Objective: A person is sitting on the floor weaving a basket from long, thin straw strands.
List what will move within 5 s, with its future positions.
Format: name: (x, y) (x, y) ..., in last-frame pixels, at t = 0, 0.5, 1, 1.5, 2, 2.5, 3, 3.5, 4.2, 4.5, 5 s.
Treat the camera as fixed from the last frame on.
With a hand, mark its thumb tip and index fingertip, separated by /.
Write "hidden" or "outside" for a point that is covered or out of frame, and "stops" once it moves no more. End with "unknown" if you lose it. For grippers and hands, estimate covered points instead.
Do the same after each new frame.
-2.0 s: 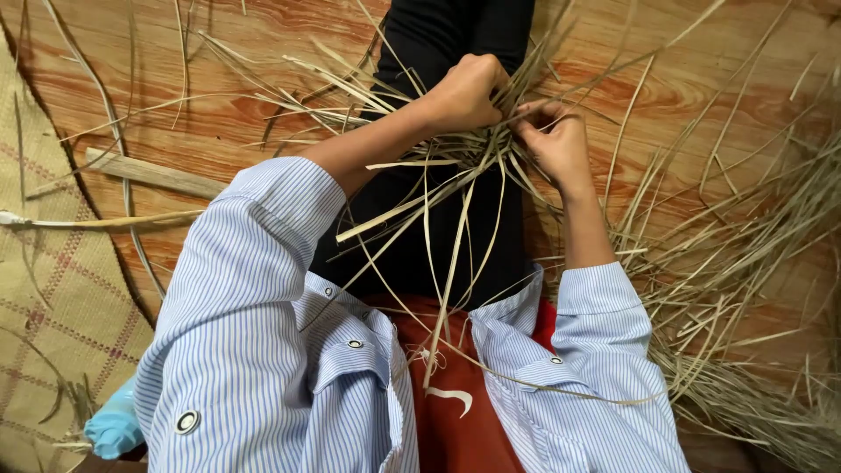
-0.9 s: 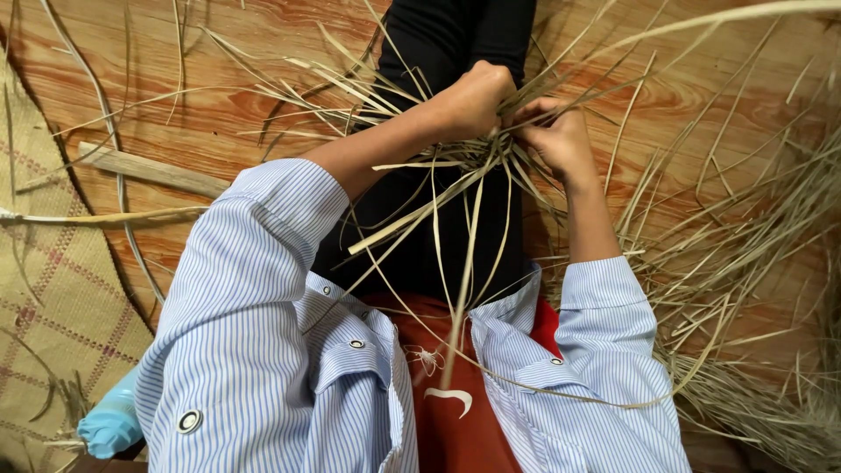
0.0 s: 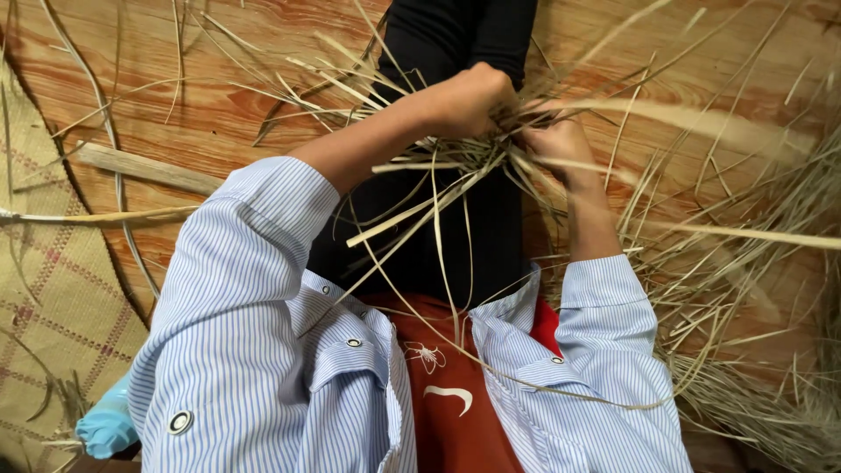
left hand: (487, 123)/(505, 120) (501, 117)/(483, 104) (505, 120)/(497, 88) (507, 125)/(475, 130) (482, 147)/(475, 128) (489, 155)/(478, 134) (482, 135)/(479, 130) (499, 120)/(486, 129) (488, 125)/(463, 95) (481, 118)/(481, 116) (491, 121)/(490, 123)
right hand: (521, 124)/(513, 117) (511, 128)/(506, 120) (509, 128)/(500, 123) (522, 128)/(502, 128) (501, 128)/(500, 123) (502, 132)/(500, 121) (504, 133)/(502, 120) (501, 137)/(504, 120) (498, 122)/(499, 120) (499, 127)/(501, 127) (508, 118)/(507, 118)

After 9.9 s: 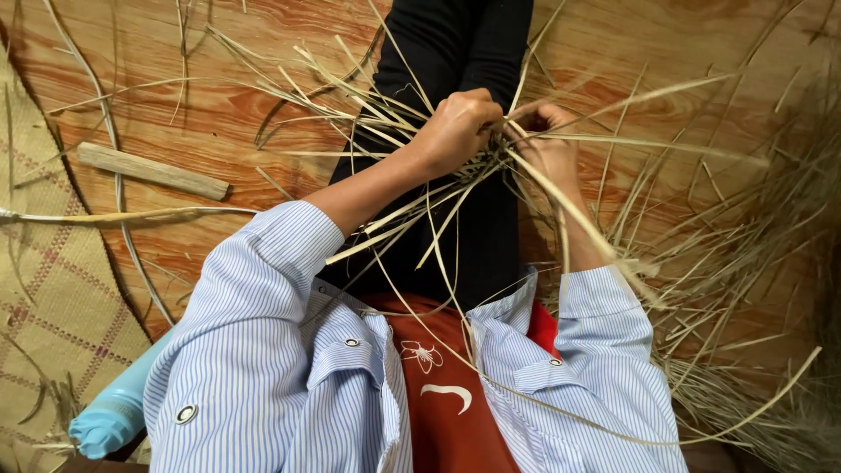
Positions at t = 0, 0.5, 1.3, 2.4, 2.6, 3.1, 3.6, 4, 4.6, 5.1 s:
partly woven straw basket: (490, 151) (484, 152) (484, 147) (497, 142) (490, 137) (476, 133) stops
left hand: (486, 131)/(494, 131) (480, 124)/(489, 107) (495, 120)/(490, 119) (501, 115)/(495, 116) (523, 109)/(497, 106) (475, 115)/(478, 111) (475, 119)/(482, 119) (480, 106)/(474, 106) (485, 118)/(480, 119) (484, 116)/(486, 113)
right hand: (500, 125)/(511, 119) (502, 133)/(498, 124) (503, 129)/(506, 127) (514, 119)/(514, 122) (495, 127)/(498, 107) (488, 112)/(493, 113) (490, 113)/(495, 111) (488, 112)/(497, 114) (490, 115)/(498, 115) (488, 118)/(494, 109)

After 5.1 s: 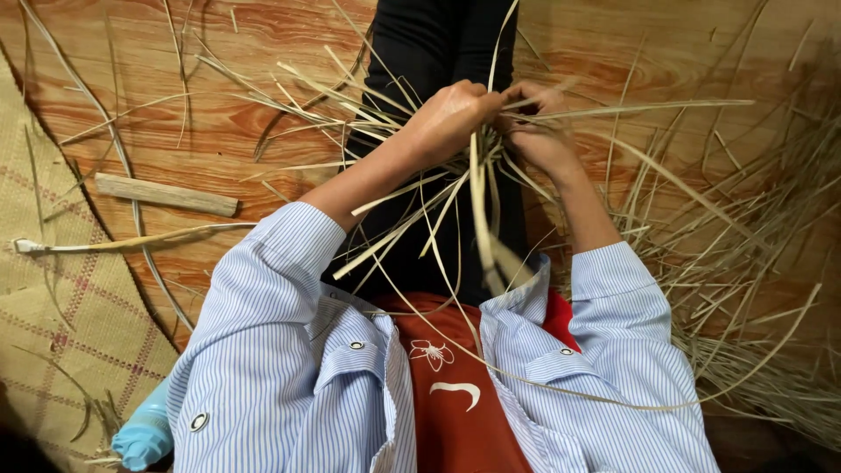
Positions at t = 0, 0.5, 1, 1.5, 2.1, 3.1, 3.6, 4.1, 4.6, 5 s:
left hand: (485, 117)/(487, 114) (493, 125)/(492, 123) (485, 127)/(482, 122) (475, 119)/(483, 121) (486, 127)/(484, 130) (472, 126)/(465, 127) (465, 116)/(478, 115) (474, 116)/(484, 122) (475, 120)/(476, 102) (449, 115)/(455, 119)
right hand: (491, 118)/(496, 108) (501, 116)/(505, 102) (499, 119)/(503, 101) (492, 122)/(495, 108) (498, 116)/(494, 105) (492, 128)/(504, 98) (464, 162)/(525, 58) (479, 139)/(491, 86) (484, 115)/(485, 111) (485, 116)/(484, 111)

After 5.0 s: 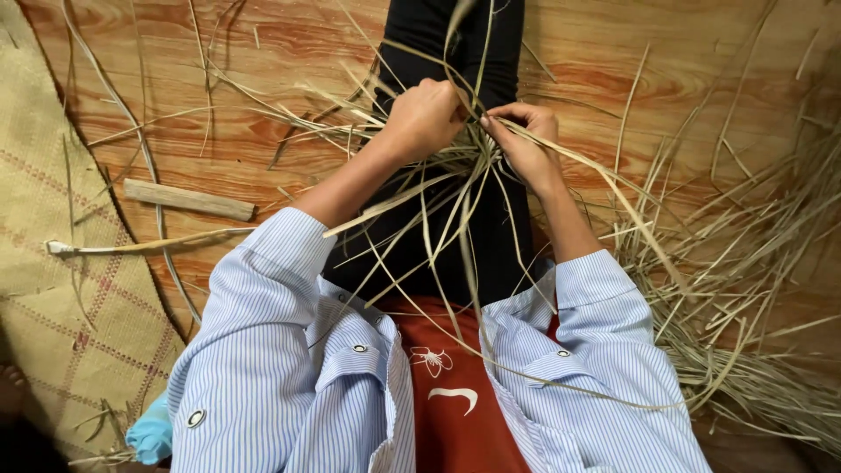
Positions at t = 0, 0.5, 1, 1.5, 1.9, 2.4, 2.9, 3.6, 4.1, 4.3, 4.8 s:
left hand: (449, 121)/(455, 124) (475, 120)/(477, 113) (482, 116)/(488, 115) (479, 111)/(484, 114) (474, 115)/(485, 110) (482, 113)/(490, 110) (487, 113)/(486, 97) (475, 119)/(484, 118) (472, 119)/(476, 115) (477, 120)/(474, 109) (473, 129)/(479, 122)

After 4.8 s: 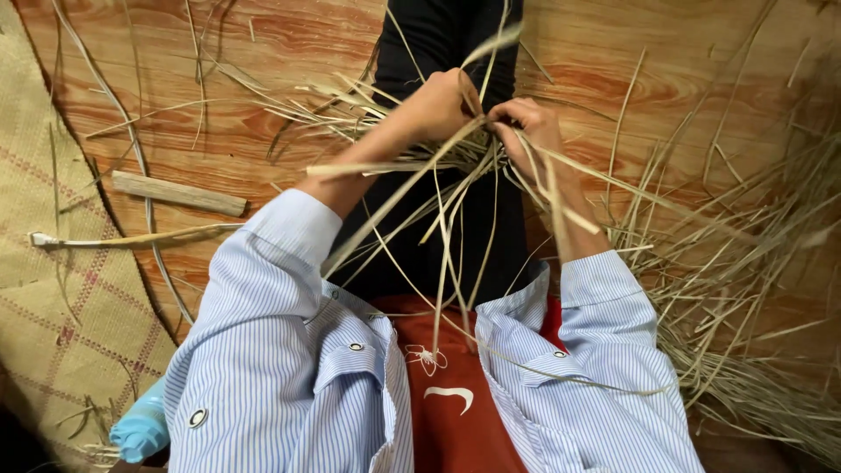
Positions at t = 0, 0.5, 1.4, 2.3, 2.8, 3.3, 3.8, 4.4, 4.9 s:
right hand: (492, 125)/(488, 121) (490, 126)/(488, 117) (492, 130)/(490, 126) (492, 133)/(487, 123) (480, 148)/(485, 128) (492, 130)/(490, 120) stops

